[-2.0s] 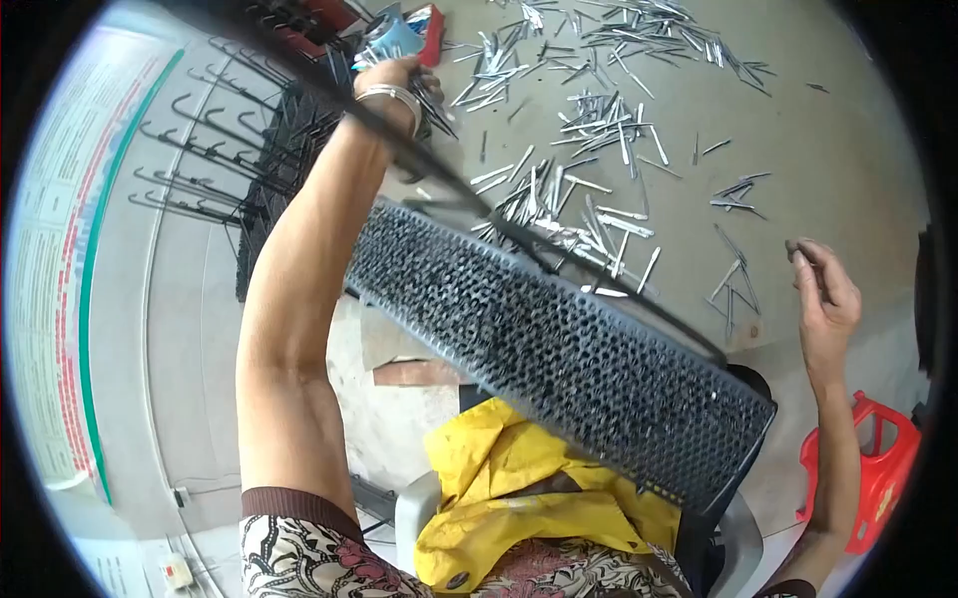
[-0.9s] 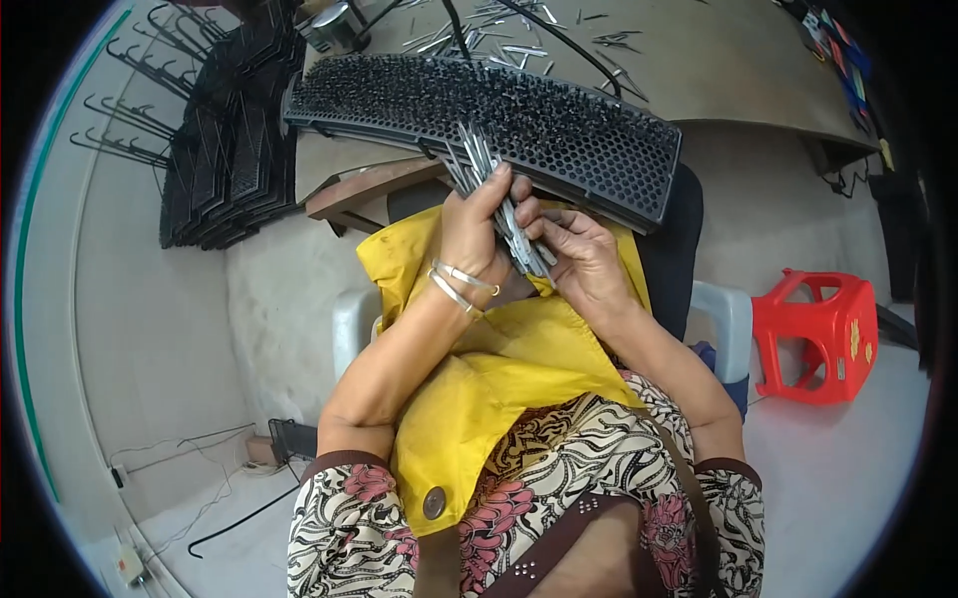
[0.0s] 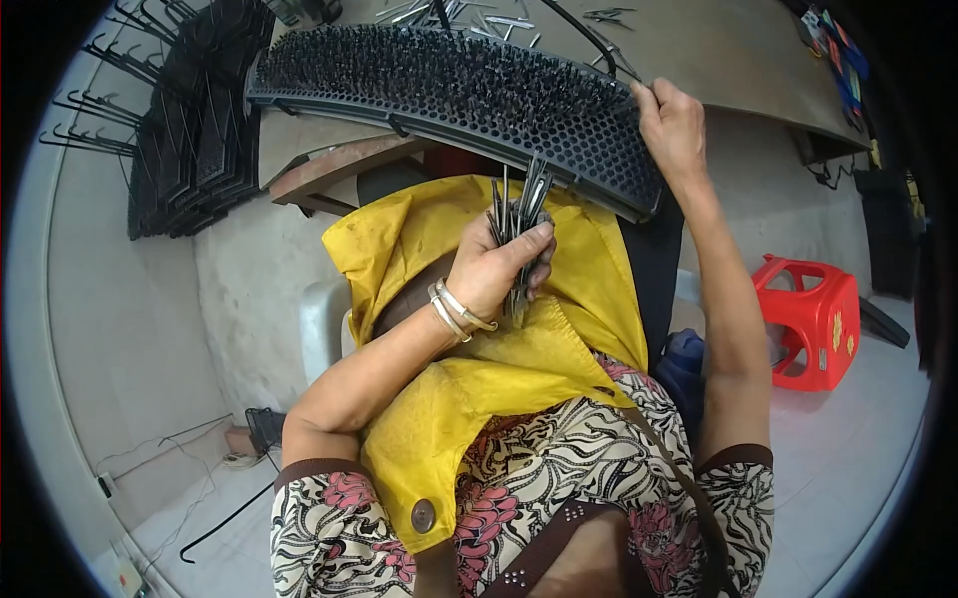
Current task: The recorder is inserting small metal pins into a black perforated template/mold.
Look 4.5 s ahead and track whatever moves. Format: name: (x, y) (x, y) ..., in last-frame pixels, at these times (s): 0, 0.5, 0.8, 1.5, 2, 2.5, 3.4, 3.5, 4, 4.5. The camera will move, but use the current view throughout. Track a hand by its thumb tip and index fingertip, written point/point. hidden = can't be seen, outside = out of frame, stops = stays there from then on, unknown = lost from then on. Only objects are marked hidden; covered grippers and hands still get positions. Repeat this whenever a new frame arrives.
single metal pin: hidden hidden hidden hidden hidden hidden hidden (557, 191) (611, 114) hidden
left hand: (546, 226)/(543, 233) (555, 217)/(549, 226) (555, 222)/(548, 231) (553, 225)/(549, 239) (559, 226)/(553, 242) (559, 233)/(556, 241) (562, 234)/(559, 245) (565, 241)/(567, 239) stops
right hand: (637, 80)/(656, 102) (602, 93)/(621, 102) (597, 140)/(600, 134) (657, 120)/(656, 112) (606, 101)/(607, 91) (579, 202)/(580, 204) (588, 134)/(593, 119) (570, 184)/(565, 177) (631, 106)/(630, 94) (580, 112)/(586, 99)

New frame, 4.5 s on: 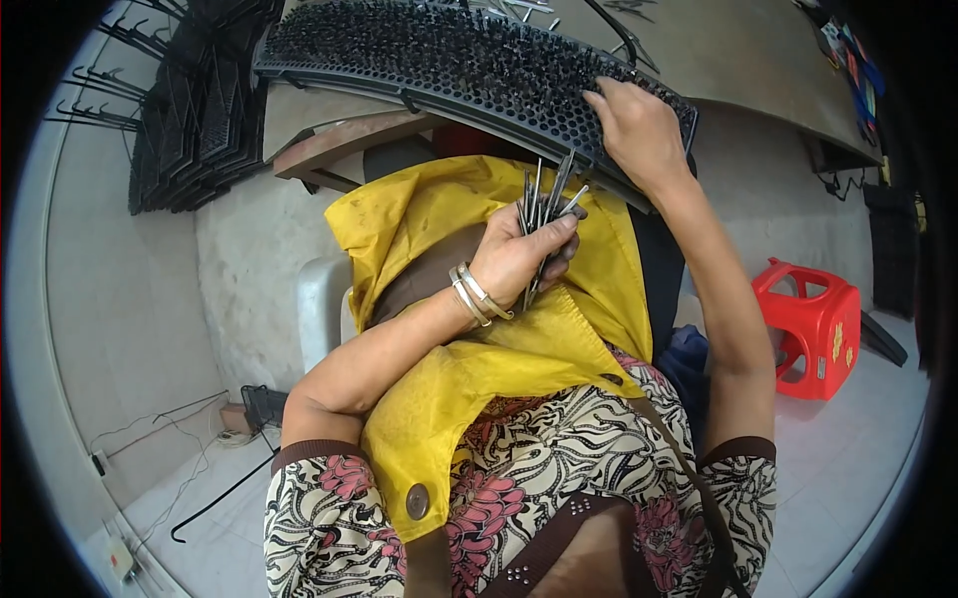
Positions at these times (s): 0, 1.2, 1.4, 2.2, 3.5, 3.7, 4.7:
bundle of metal pins: (543, 214) (541, 223) (540, 223) (543, 221) (519, 229) (517, 228) (530, 246)
single metal pin: hidden hidden hidden hidden (611, 145) (606, 112) hidden
left hand: (573, 219)/(573, 225) (570, 228)/(578, 222) (572, 228)/(579, 222) (573, 227)/(581, 223) (558, 220)/(555, 224) (554, 221)/(546, 224) (562, 255)/(559, 255)
right hand: (594, 98)/(600, 84) (622, 75)/(628, 83) (607, 73)/(617, 80) (599, 84)/(605, 78) (634, 123)/(638, 119) (628, 99)/(636, 93) (596, 93)/(604, 85)

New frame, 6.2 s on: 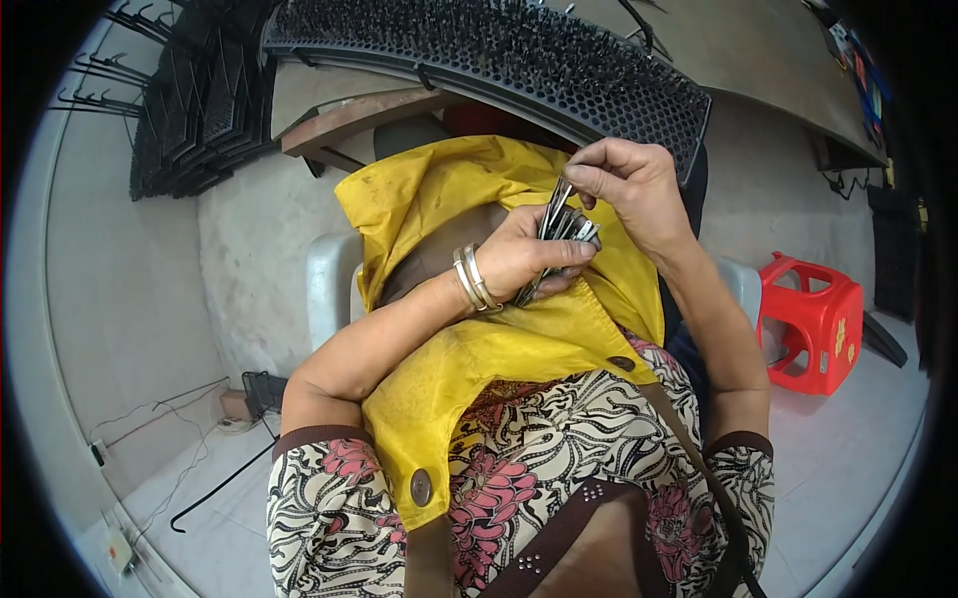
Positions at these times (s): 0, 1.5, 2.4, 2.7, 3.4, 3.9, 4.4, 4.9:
bundle of metal pins: (558, 236) (511, 248) (517, 199) (524, 201) (530, 204) (519, 214) (516, 215) (520, 236)
single metal pin: hidden hidden (584, 190) (609, 91) hidden hidden hidden hidden
left hand: (590, 253)/(586, 252) (541, 259)/(542, 241) (545, 197)/(543, 194) (549, 194)/(549, 194) (556, 198)/(555, 196) (550, 210)/(544, 200) (550, 214)/(540, 201) (550, 244)/(554, 229)
right hand: (571, 177)/(566, 171) (591, 132)/(594, 115) (614, 169)/(614, 157) (631, 77)/(633, 67) (592, 82)/(596, 73) (618, 100)/(619, 91) (585, 91)/(581, 79) (586, 190)/(588, 191)

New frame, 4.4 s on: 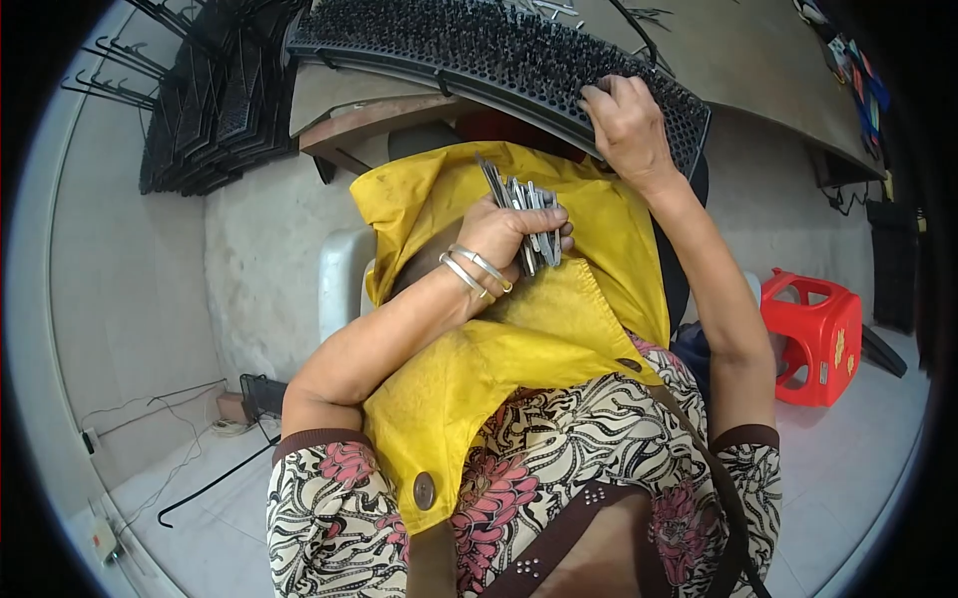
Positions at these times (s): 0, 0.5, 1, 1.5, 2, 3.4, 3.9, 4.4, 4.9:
bundle of metal pins: (528, 217) (532, 237) (536, 243) (531, 235) (548, 197) (551, 213) (560, 239) (612, 187) (609, 169)
single metal pin: hidden hidden hidden hidden hidden (580, 203) (676, 110) hidden hidden
left hand: (561, 216)/(552, 205) (561, 245)/(564, 232) (559, 257)/(564, 241) (557, 238)/(555, 223) (576, 197)/(572, 183) (580, 216)/(579, 201) (583, 258)/(586, 236) (642, 193)/(633, 170) (638, 177)/(627, 156)
right hand: (595, 102)/(592, 90) (595, 195)/(597, 196) (608, 84)/(612, 80) (589, 139)/(590, 127) (651, 114)/(650, 109) (589, 206)/(586, 198) (702, 98)/(706, 95) (668, 103)/(666, 90) (647, 159)/(651, 147)

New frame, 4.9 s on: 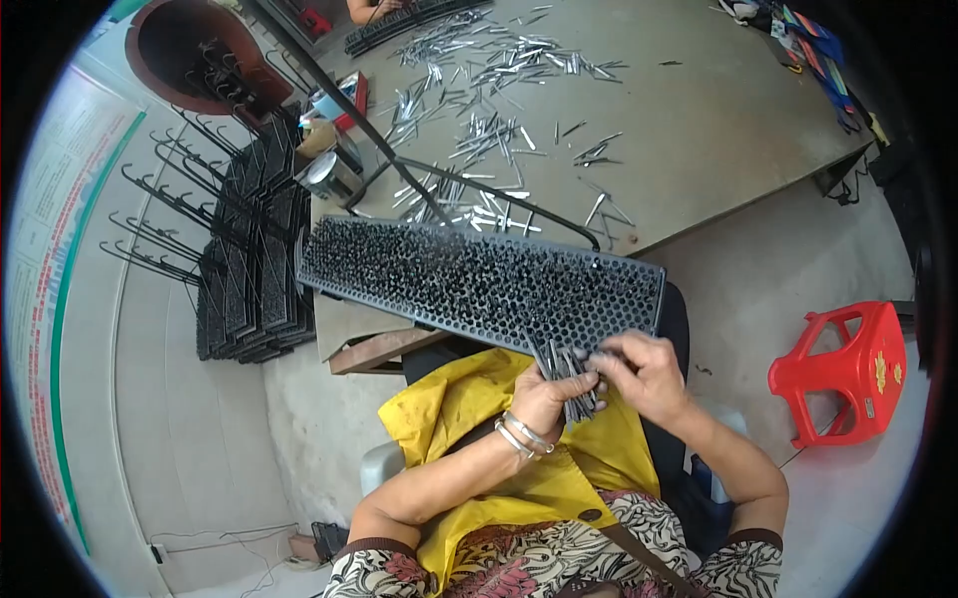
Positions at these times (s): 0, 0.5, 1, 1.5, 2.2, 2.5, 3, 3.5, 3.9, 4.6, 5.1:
bundle of metal pins: (569, 378) (573, 389) (572, 403) (573, 398) (581, 389) (583, 394) (582, 402) (582, 397) (582, 393) (574, 387) (568, 390)
single metal pin: hidden hidden hidden (605, 377) (631, 329) hidden hidden hidden hidden hidden hidden
left hand: (595, 378)/(586, 358) (597, 388)/(593, 368) (589, 401)/(589, 390) (597, 398)/(592, 385) (604, 386)/(606, 373) (601, 393)/(609, 384) (604, 402)/(608, 395) (609, 397)/(612, 390) (608, 388)/(606, 386) (604, 383)/(601, 382) (590, 386)/(594, 380)
right hand: (601, 359)/(606, 343) (655, 321)/(660, 309) (638, 275)/(646, 265) (625, 282)/(617, 279) (640, 312)/(643, 297) (637, 272)/(639, 264) (615, 328)/(615, 314) (614, 378)/(617, 370) (660, 273)/(668, 271) (624, 316)/(627, 306) (624, 278)/(629, 265)

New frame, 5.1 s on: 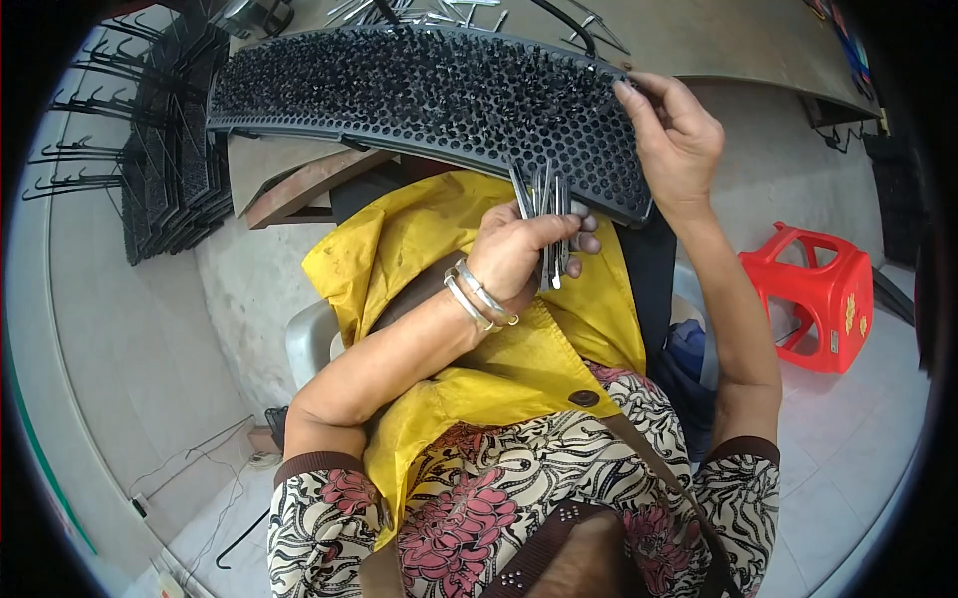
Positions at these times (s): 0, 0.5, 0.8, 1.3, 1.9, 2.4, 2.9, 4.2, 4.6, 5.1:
bundle of metal pins: (545, 221) (547, 227) (537, 223) (526, 215) (527, 222) (539, 223) hidden (527, 209) (541, 263) (527, 307)
single metal pin: hidden hidden (565, 200) (596, 124) hidden hidden hidden hidden hidden hidden
single metal pin: hidden hidden hidden hidden (554, 225) (629, 109) hidden hidden hidden hidden
left hand: (575, 218)/(579, 211) (577, 219)/(584, 225) (574, 220)/(579, 225) (559, 211)/(563, 219) (564, 219)/(570, 225) (570, 224)/(577, 237) unknown
right hand: (624, 92)/(631, 77) (591, 109)/(590, 97) (588, 159)/(590, 140) (619, 106)/(627, 90) (570, 182)/(567, 170) (655, 93)/(662, 84) (623, 105)/(620, 97) (603, 107)/(599, 90) (544, 193)/(548, 174) (534, 281)/(531, 255)

